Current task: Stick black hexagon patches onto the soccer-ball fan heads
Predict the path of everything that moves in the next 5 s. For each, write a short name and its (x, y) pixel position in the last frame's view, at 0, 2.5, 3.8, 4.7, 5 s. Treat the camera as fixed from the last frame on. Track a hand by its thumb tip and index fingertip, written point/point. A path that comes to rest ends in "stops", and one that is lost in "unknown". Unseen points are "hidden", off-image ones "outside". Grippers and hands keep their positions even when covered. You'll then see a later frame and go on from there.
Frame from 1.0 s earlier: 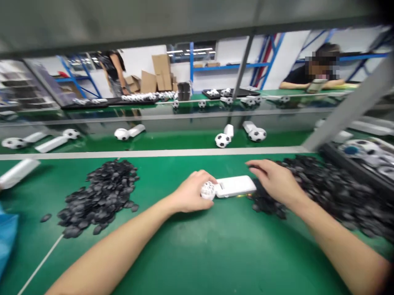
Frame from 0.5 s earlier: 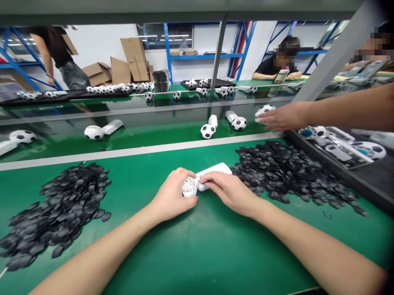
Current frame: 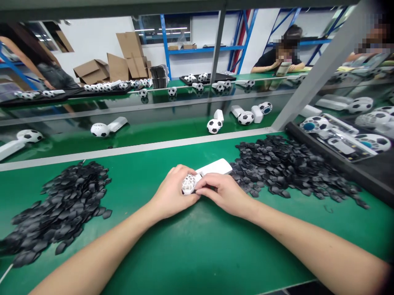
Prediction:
white soccer-ball handheld fan: (203, 175) (155, 168) (181, 181) (183, 184) (179, 176)
black hexagon patch: hidden hidden (204, 182) (200, 187) (190, 185)
left hand: (198, 194)/(198, 177) (178, 186)/(168, 168) (205, 188)/(197, 158) (204, 190)/(200, 163) (185, 180)/(203, 163)
right hand: (199, 190)/(197, 194) (233, 163)/(226, 162) (208, 184)/(206, 184) (213, 170)/(213, 161) (229, 166)/(229, 167)

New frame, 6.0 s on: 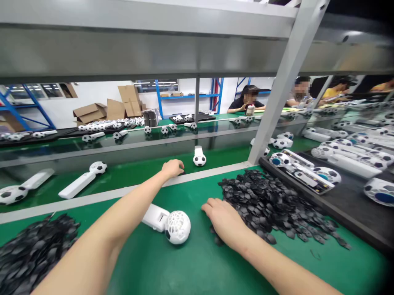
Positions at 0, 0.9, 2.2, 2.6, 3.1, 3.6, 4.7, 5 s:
white soccer-ball handheld fan: (165, 222) (165, 222) (162, 225) (161, 225) (165, 223) (165, 224) (177, 219) (178, 219)
black hexagon patch: (182, 170) (202, 202) (187, 233) (186, 234) (185, 238) (185, 243) (175, 245) (171, 242)
left hand: (185, 170)/(183, 168) (195, 206)/(198, 210) (194, 245)/(183, 215) (191, 237)/(185, 219) (190, 243)/(186, 221) (188, 246)/(187, 221) (186, 254)/(190, 219) (178, 253)/(191, 223)
right hand: (214, 218)/(206, 215) (206, 198)/(198, 197) (190, 233)/(190, 235) (189, 234)/(192, 229) (187, 242)/(191, 227) (186, 245)/(181, 219) (213, 204)/(208, 204) (208, 208)/(201, 209)

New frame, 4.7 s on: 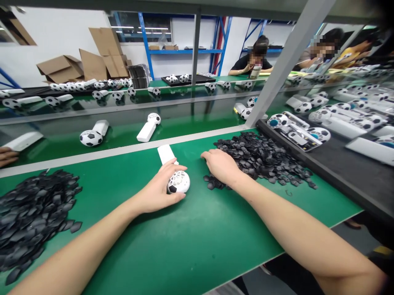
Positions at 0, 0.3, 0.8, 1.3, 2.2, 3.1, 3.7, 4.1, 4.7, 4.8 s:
white soccer-ball handheld fan: (174, 170) (175, 170) (174, 169) (174, 168) (181, 166) (184, 172) stops
black hexagon patch: hidden (200, 162) (187, 178) (181, 183) (165, 181) (164, 185) stops
left hand: (182, 195)/(186, 170) (175, 195)/(187, 172) (178, 195)/(186, 172) (185, 189)/(187, 174) (174, 186)/(179, 167) (177, 190)/(182, 172) stops
right hand: (207, 160)/(202, 160) (203, 163)/(196, 164) (190, 178)/(189, 179) (183, 184)/(186, 184) (205, 176)/(205, 174) (190, 180)/(189, 184) (188, 180)/(186, 182) (186, 182)/(183, 184) (187, 179)/(184, 181) (187, 179)/(184, 180)

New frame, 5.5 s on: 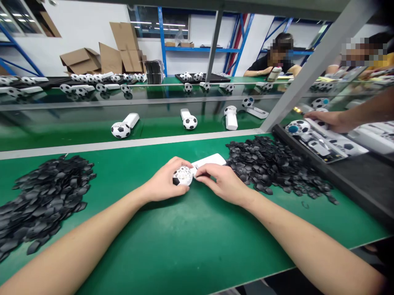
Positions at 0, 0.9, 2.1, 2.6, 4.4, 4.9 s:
white soccer-ball handheld fan: (195, 170) (195, 170) (196, 170) (183, 159) (175, 173) (174, 174)
black hexagon patch: (196, 177) (197, 176) (188, 177) hidden hidden hidden
left hand: (186, 187)/(194, 170) (186, 187)/(194, 171) (190, 183)/(192, 168) (161, 146)/(171, 150) (175, 154)/(177, 160) (174, 156)/(177, 160)
right hand: (199, 178)/(197, 179) (199, 177)/(199, 179) (191, 177)/(195, 172) (199, 175)/(198, 157) unknown

